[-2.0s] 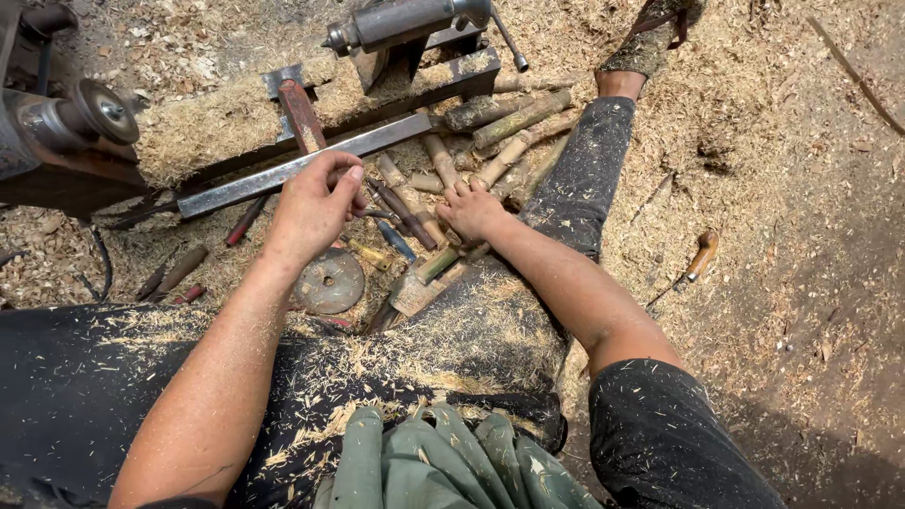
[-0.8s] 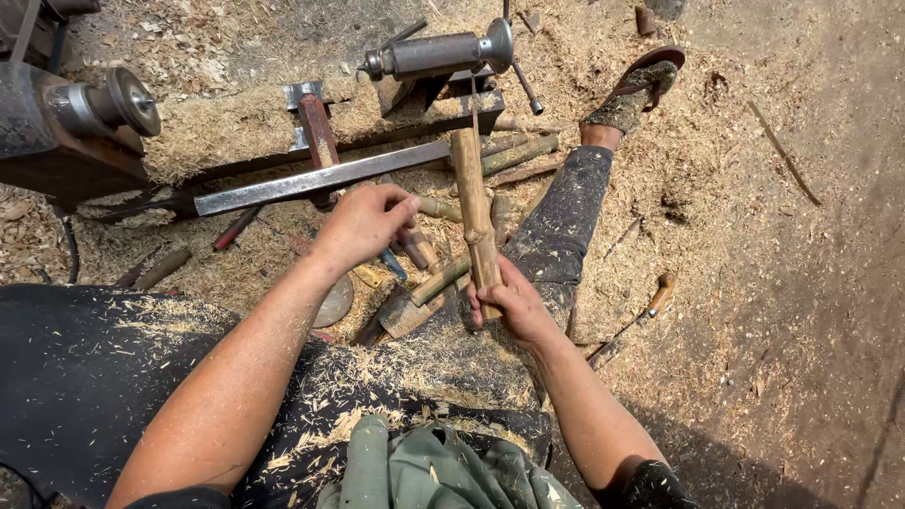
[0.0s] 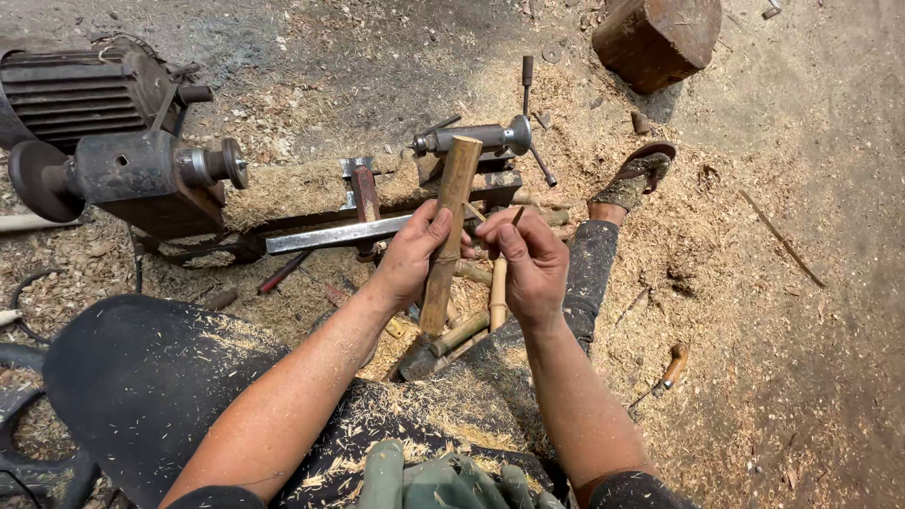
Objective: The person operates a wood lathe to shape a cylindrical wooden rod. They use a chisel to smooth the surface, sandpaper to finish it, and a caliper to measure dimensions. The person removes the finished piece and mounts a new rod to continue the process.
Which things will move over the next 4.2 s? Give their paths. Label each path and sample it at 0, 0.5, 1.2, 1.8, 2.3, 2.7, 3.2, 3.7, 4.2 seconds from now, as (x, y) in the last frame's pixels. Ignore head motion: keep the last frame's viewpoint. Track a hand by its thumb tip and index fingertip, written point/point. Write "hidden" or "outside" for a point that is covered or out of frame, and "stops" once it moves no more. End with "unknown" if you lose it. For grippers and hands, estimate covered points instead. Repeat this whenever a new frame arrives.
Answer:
wooden rod with a knot: (448, 233) (346, 189) (335, 177) (321, 178) (307, 180) (302, 175) (313, 161) (308, 164) (306, 174)
metal tailstock handwheel with spokes: (519, 134) (519, 134) (519, 134) (519, 134) (519, 134) (519, 134) (519, 134) (501, 157) (510, 157)
left hand: (439, 208)/(461, 209) (328, 155)/(350, 139) (354, 168)/(365, 174) (336, 172)/(339, 173) (330, 174)/(327, 180) (321, 171)/(326, 177) (304, 163)/(311, 169) (280, 169)/(288, 168) (275, 171)/(274, 171)
right hand: (504, 228)/(492, 235) (618, 241)/(641, 225) (425, 221)/(431, 189) (474, 229)/(483, 206) (493, 250)/(499, 235) (498, 266)/(498, 258) (544, 185)/(531, 183) (510, 188)/(506, 195) (535, 157)/(507, 166)

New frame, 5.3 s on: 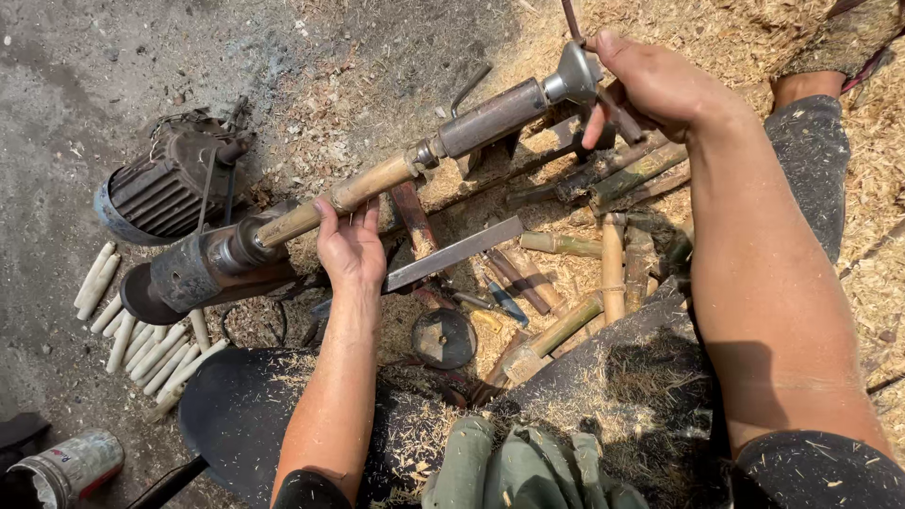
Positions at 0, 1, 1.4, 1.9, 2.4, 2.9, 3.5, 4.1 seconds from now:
metal tailstock handwheel with spokes: (578, 75) (573, 89) (577, 91) (584, 82) (573, 89) (571, 64) (599, 61) (640, 45)
T-shaped metal tool rest: (423, 267) (423, 267) (423, 267) (423, 267) (411, 275) (425, 261) (430, 259) (448, 250)
left hand: (314, 207)/(328, 189) (320, 202)/(335, 188) (315, 203)/(333, 191) (322, 205)/(347, 191) (483, 241)/(468, 229) (530, 241)/(505, 206) (537, 237)/(516, 206) (550, 230)/(532, 199)
right hand: (614, 35)/(588, 64) (618, 10)/(595, 20) (599, 21)/(585, 24) (591, 28)/(580, 15) outside outside (642, 124)/(654, 152) (611, 18)/(593, 44)

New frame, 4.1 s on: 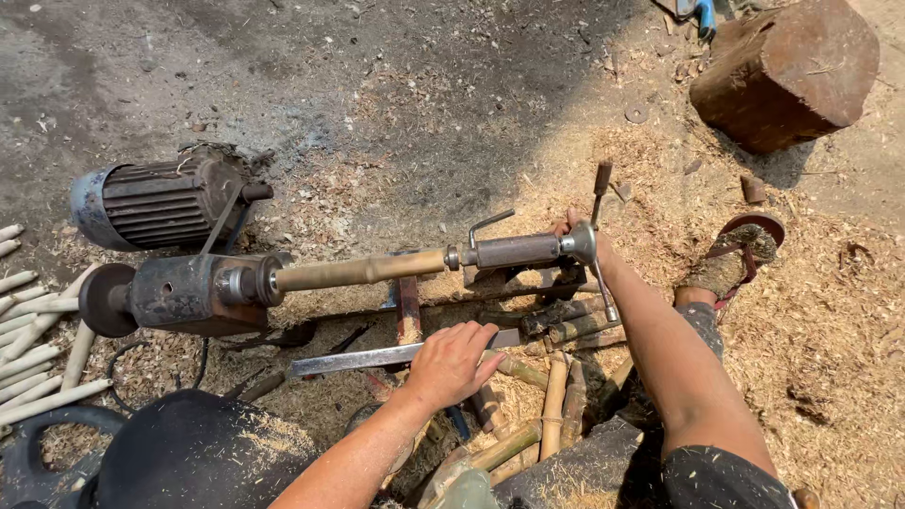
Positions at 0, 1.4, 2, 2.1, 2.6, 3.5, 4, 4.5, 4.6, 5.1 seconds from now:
metal tailstock handwheel with spokes: (581, 243) (577, 243) (579, 238) (575, 241) (574, 249) (571, 245) (582, 247) (592, 240) (589, 229) (567, 260)
T-shaped metal tool rest: (406, 352) (401, 356) (404, 354) (403, 357) (401, 358) (408, 356) (404, 359) (409, 361) (409, 351) (410, 379)
left hand: (499, 358)/(489, 328) (502, 364)/(491, 334) (500, 363)/(492, 331) (500, 363)/(491, 330) (493, 367)/(486, 337) (513, 367)/(502, 330) (503, 370)/(492, 337) (515, 368)/(501, 329) stops
right hand: (563, 218)/(546, 228) (586, 165)/(595, 161) (572, 256)/(568, 277) (605, 257)/(594, 276) (551, 167)/(567, 181) (616, 234)/(616, 242) (528, 196)/(542, 208) (585, 229)/(584, 248) (596, 245)/(591, 264) (590, 205)/(602, 210)

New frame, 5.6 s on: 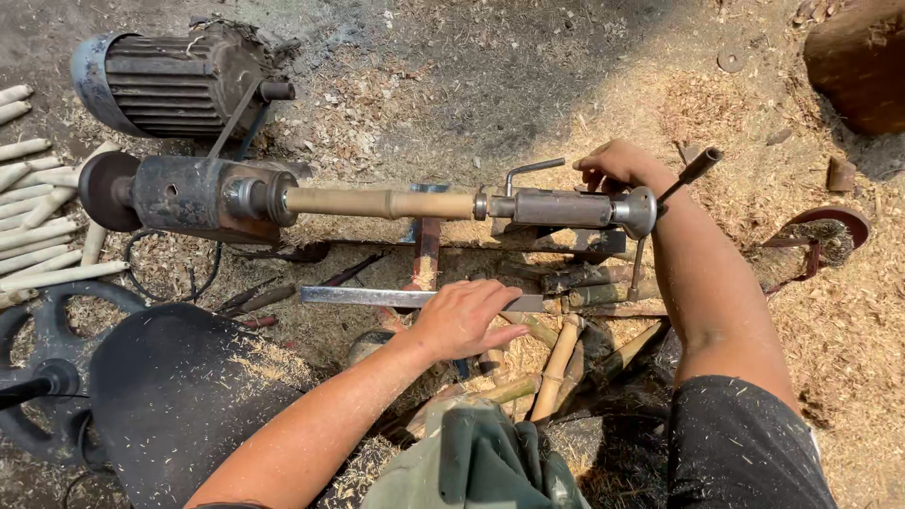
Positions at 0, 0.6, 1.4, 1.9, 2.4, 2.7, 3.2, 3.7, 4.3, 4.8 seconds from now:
T-shaped metal tool rest: (423, 298) (410, 289) (435, 265) (438, 224) (434, 225) (433, 221) (426, 226) (420, 234) (412, 207) (414, 226)
flat steel chisel: hidden hidden hidden (439, 354) (439, 354) (439, 354) (439, 354) (448, 332) (457, 311) (457, 328)
thin metal locking lever: hidden hidden (427, 322) (428, 290) (427, 286) (428, 283) (429, 279) (449, 269) (439, 256) (439, 256)
left hand: (523, 328)/(515, 287) (515, 319)/(506, 281) (433, 279)/(420, 283) (433, 245)/(425, 248) (430, 242)/(426, 245) (428, 241)/(422, 246) (425, 247)/(418, 249) (421, 249)/(413, 247) (405, 239)/(383, 223) (408, 291)/(400, 286)
right hand: (582, 147)/(590, 166) (639, 186)/(625, 207) (440, 310)/(455, 305) (439, 281)/(458, 276) (438, 276)/(460, 271) (437, 275)/(458, 268) (437, 281)/(457, 271) (458, 274)/(463, 270) (472, 317)/(483, 298) (464, 316)/(480, 308)

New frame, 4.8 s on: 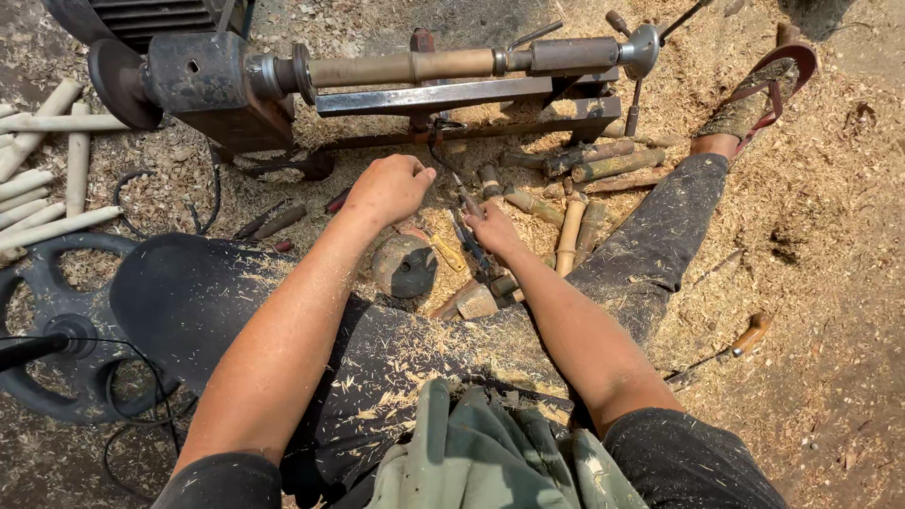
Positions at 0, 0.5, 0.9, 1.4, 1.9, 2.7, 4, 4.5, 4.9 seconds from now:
flat steel chisel: (474, 212) (460, 174) (459, 133) (434, 121) (407, 128) (409, 119) (353, 142) (317, 147) (343, 142)
left hand: (430, 166)/(417, 170) (459, 124)/(470, 139) (459, 108)/(472, 136) (439, 103)/(455, 133) (423, 104)/(436, 133) (422, 102)/(435, 121) (370, 141)/(381, 149) (338, 139)/(366, 152) (362, 136)/(391, 145)
right hand: (471, 215)/(482, 209) (469, 163)/(450, 185) (467, 133)/(457, 155) (449, 129)/(438, 151) (425, 130)/(414, 152) (424, 119)/(405, 147) (381, 133)/(362, 170) (354, 138)/(332, 165) (364, 136)/(353, 168)

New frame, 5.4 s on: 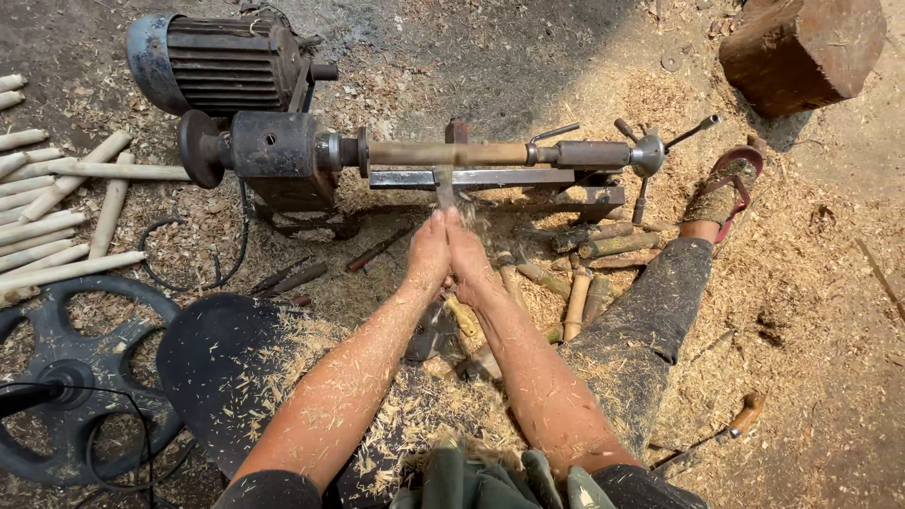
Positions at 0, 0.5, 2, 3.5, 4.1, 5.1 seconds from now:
flat steel chisel: (447, 216) (451, 217) (457, 213) (471, 214) (501, 215) (475, 210)
left hand: (437, 213)/(451, 223) (442, 212)/(456, 226) (451, 209)/(467, 222) (466, 208)/(482, 217) (493, 209)/(504, 215) (466, 209)/(482, 222)
right hand: (453, 214)/(437, 241) (460, 210)/(438, 233) (464, 204)/(443, 232) (479, 204)/(459, 237) (511, 209)/(485, 235) (482, 206)/(462, 233)

